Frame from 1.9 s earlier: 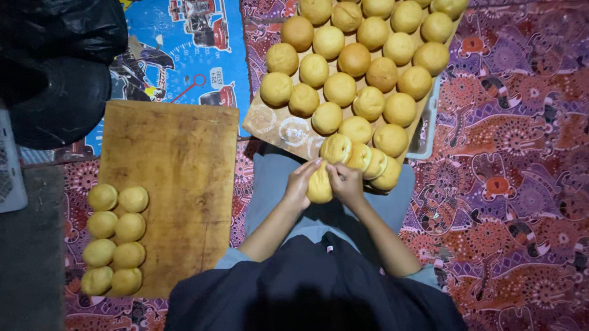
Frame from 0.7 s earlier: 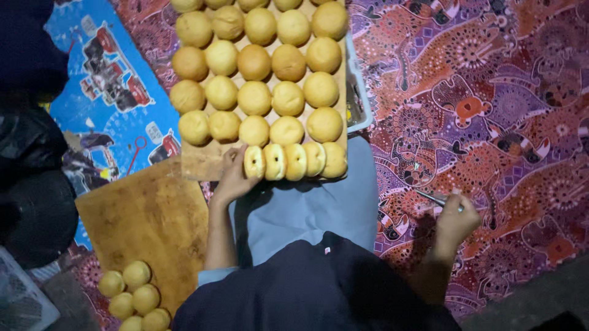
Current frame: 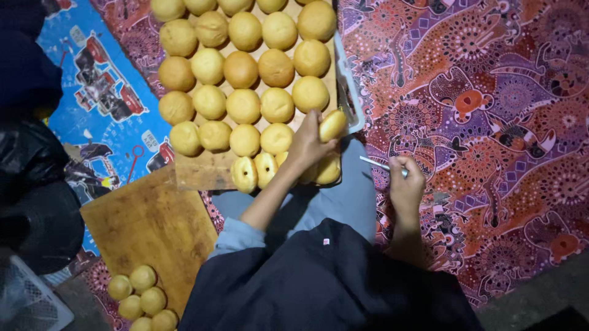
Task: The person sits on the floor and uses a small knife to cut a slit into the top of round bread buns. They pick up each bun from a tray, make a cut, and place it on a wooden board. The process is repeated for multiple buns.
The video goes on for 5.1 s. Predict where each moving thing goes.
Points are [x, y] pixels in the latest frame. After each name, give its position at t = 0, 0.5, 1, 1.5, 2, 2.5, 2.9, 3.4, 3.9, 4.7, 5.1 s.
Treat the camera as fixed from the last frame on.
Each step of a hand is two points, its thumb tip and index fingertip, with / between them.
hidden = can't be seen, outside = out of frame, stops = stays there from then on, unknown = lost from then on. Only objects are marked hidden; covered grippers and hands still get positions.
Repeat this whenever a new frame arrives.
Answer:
small metal knife: [379, 165] [325, 178] [298, 198] hidden hidden hidden hidden [375, 147] [359, 142] [350, 154] [300, 181]
round bread bun: [331, 126] [278, 181] [266, 199] [284, 202] [296, 204] [310, 189] [319, 181] [326, 144] [324, 134] [312, 127] [312, 127]
round bread bun: [277, 139] [277, 139] [277, 139] [277, 139] [277, 139] [277, 139] [277, 139] [277, 139] [277, 139] [278, 128] [265, 172]
left hand: [335, 143]/[320, 118] [270, 179]/[273, 152] [272, 190]/[270, 172] [288, 184]/[292, 172] [296, 178]/[300, 169] [303, 171]/[308, 164] [313, 162]/[318, 154] [332, 161]/[335, 119] [321, 149]/[318, 112] [279, 134]/[267, 112] [244, 171]/[250, 152]
right hand: [391, 160]/[388, 163] [336, 175]/[336, 176] [302, 194]/[307, 195] [305, 184]/[308, 187] [311, 176]/[314, 181] [323, 166]/[325, 172] [334, 158]/[337, 167] [391, 133]/[386, 139] [366, 141]/[367, 140] [356, 155]/[358, 153] [306, 183]/[314, 181]

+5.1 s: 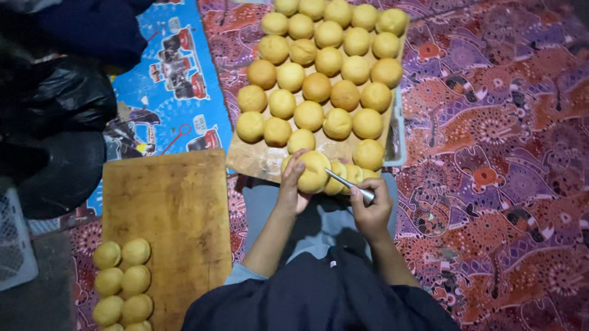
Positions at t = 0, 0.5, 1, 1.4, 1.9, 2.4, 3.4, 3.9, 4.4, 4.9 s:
small metal knife: [349, 185] hidden hidden hidden hidden hidden hidden [367, 154] [396, 194] [415, 220]
round bread bun: [312, 172] [313, 192] [325, 186] [327, 188] [327, 185] [329, 179] [331, 178] [354, 149] [352, 142] [357, 148]
left hand: [301, 163]/[306, 151] [315, 181]/[318, 169] [329, 170]/[333, 164] [333, 172]/[337, 167] [326, 167]/[330, 162] [325, 161]/[330, 157] [320, 159]/[325, 154] [352, 169]/[353, 130] [345, 161]/[350, 130] [350, 158]/[351, 133]
right hand: [354, 188]/[362, 187] [332, 189]/[335, 194] [350, 175]/[349, 184] [349, 172]/[348, 182] [345, 166]/[345, 174] [350, 159]/[350, 168] [340, 158]/[343, 162] [377, 141]/[380, 149] [426, 205]/[425, 218] [424, 211]/[421, 218]

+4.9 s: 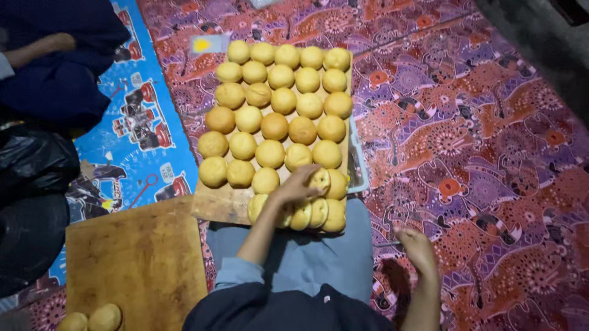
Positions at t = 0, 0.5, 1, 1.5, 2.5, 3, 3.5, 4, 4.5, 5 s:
small metal knife: [390, 243] [377, 237] [346, 226] [307, 213] hidden hidden hidden hidden hidden [402, 204]
round bread bun: [265, 180] [265, 180] [268, 181] [261, 194] [290, 216] [300, 218] [310, 215] [315, 214] [320, 210] [306, 180]
left hand: [318, 191]/[315, 166] [247, 184]/[231, 166] [274, 191]/[263, 168] [257, 186]/[257, 172] [296, 199]/[292, 189] [307, 198]/[309, 191] [311, 191]/[316, 188] [314, 191]/[318, 189] [332, 221]/[323, 194] [308, 196]/[304, 167]
right hand: [397, 233]/[396, 240] [377, 217]/[378, 227] [279, 260]/[289, 257] [309, 218]/[308, 214] [313, 202]/[315, 208] [318, 198]/[319, 204] [324, 196]/[325, 203] [329, 194]/[330, 198] [336, 194]/[337, 198] [417, 190]/[410, 197]

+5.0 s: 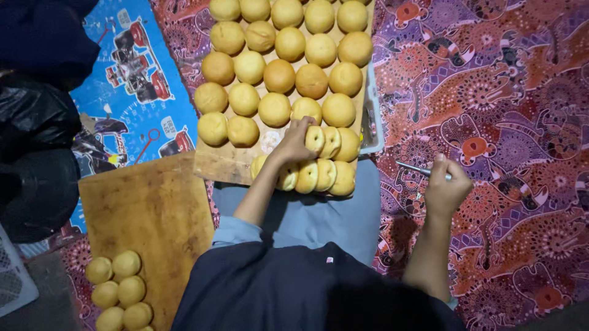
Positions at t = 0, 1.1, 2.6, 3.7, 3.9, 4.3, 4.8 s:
small metal knife: [421, 170] [402, 181] hidden hidden hidden hidden hidden
round bread bun: [314, 141] [300, 147] stops
round bread bun: [243, 131] [237, 129] [282, 185] [294, 178] [305, 189] [321, 189] [314, 202]
left hand: [316, 155]/[313, 123] [243, 132]/[226, 139] [280, 157]/[286, 149] [288, 161]/[293, 155] [300, 166]/[307, 160] [317, 170]/[325, 165] [310, 191]/[314, 179]
right hand: [440, 156]/[431, 163] [417, 170]/[413, 173] [295, 164]/[297, 168] [306, 157]/[310, 162] [310, 164]/[313, 168] [331, 170]/[334, 176] [323, 178]/[329, 186]

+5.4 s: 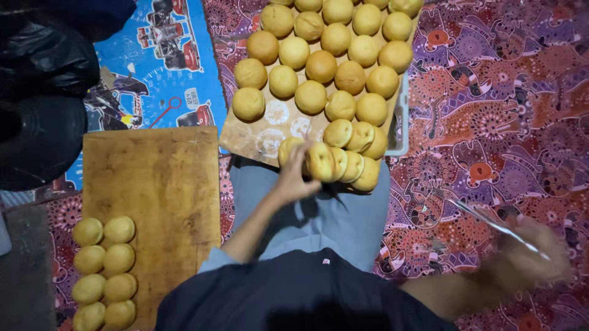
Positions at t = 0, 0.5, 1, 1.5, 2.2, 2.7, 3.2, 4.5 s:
small metal knife: [497, 227] [359, 229] [346, 214] [334, 200] [357, 226] [350, 184] [369, 186] hidden
round bread bun: [319, 162] [326, 132] stops
round bread bun: [248, 104] [248, 104] [248, 104] [248, 104] [256, 107] [316, 150] [338, 164] [345, 165]
left hand: [319, 182]/[312, 146] [312, 149]/[327, 120] [305, 137]/[298, 101] outside [267, 115]/[246, 104] [300, 139]/[305, 129] [318, 146]/[322, 137] [346, 153]/[350, 148]
right hand: [505, 232]/[496, 219] [361, 215]/[366, 218] [359, 198]/[362, 197] [332, 187]/[338, 189] [359, 211]/[365, 218] [359, 186]/[360, 184] [374, 188]/[378, 189] [369, 159]/[366, 161]

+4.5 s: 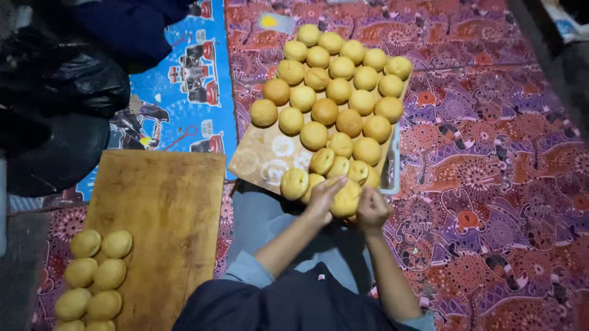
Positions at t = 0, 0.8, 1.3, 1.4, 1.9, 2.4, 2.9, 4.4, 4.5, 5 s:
small metal knife: hidden hidden hidden hidden hidden hidden [405, 219] hidden [351, 212] [352, 210]
wooden tray of buns: [326, 113] [326, 113] [326, 113] [326, 113] [326, 113] [326, 113] [326, 113] [334, 112] [336, 107] [318, 128]
round bread bun: [294, 184] [294, 184] [294, 184] [294, 184] [294, 184] [294, 184] [294, 184] [294, 184] [294, 184] [269, 179]
round bread bun: [344, 198] [339, 205] [325, 206] [324, 210] [327, 210] [325, 214] [297, 160] [294, 143] stops
left hand: [345, 188]/[349, 184] [338, 186]/[343, 183] [323, 186]/[328, 185] [320, 187]/[326, 186] [320, 191]/[326, 189] [333, 231]/[320, 193] [301, 173]/[295, 147] [238, 160]/[231, 151] [241, 157]/[236, 149] [273, 182]/[266, 163]
right hand: [366, 194]/[363, 196] [355, 191]/[351, 194] [341, 190]/[339, 199] [338, 192]/[337, 201] [342, 195]/[340, 202] [341, 193]/[342, 201] [395, 216]/[397, 218] [341, 225]/[344, 226] [349, 219]/[351, 220] [351, 219]/[354, 217]

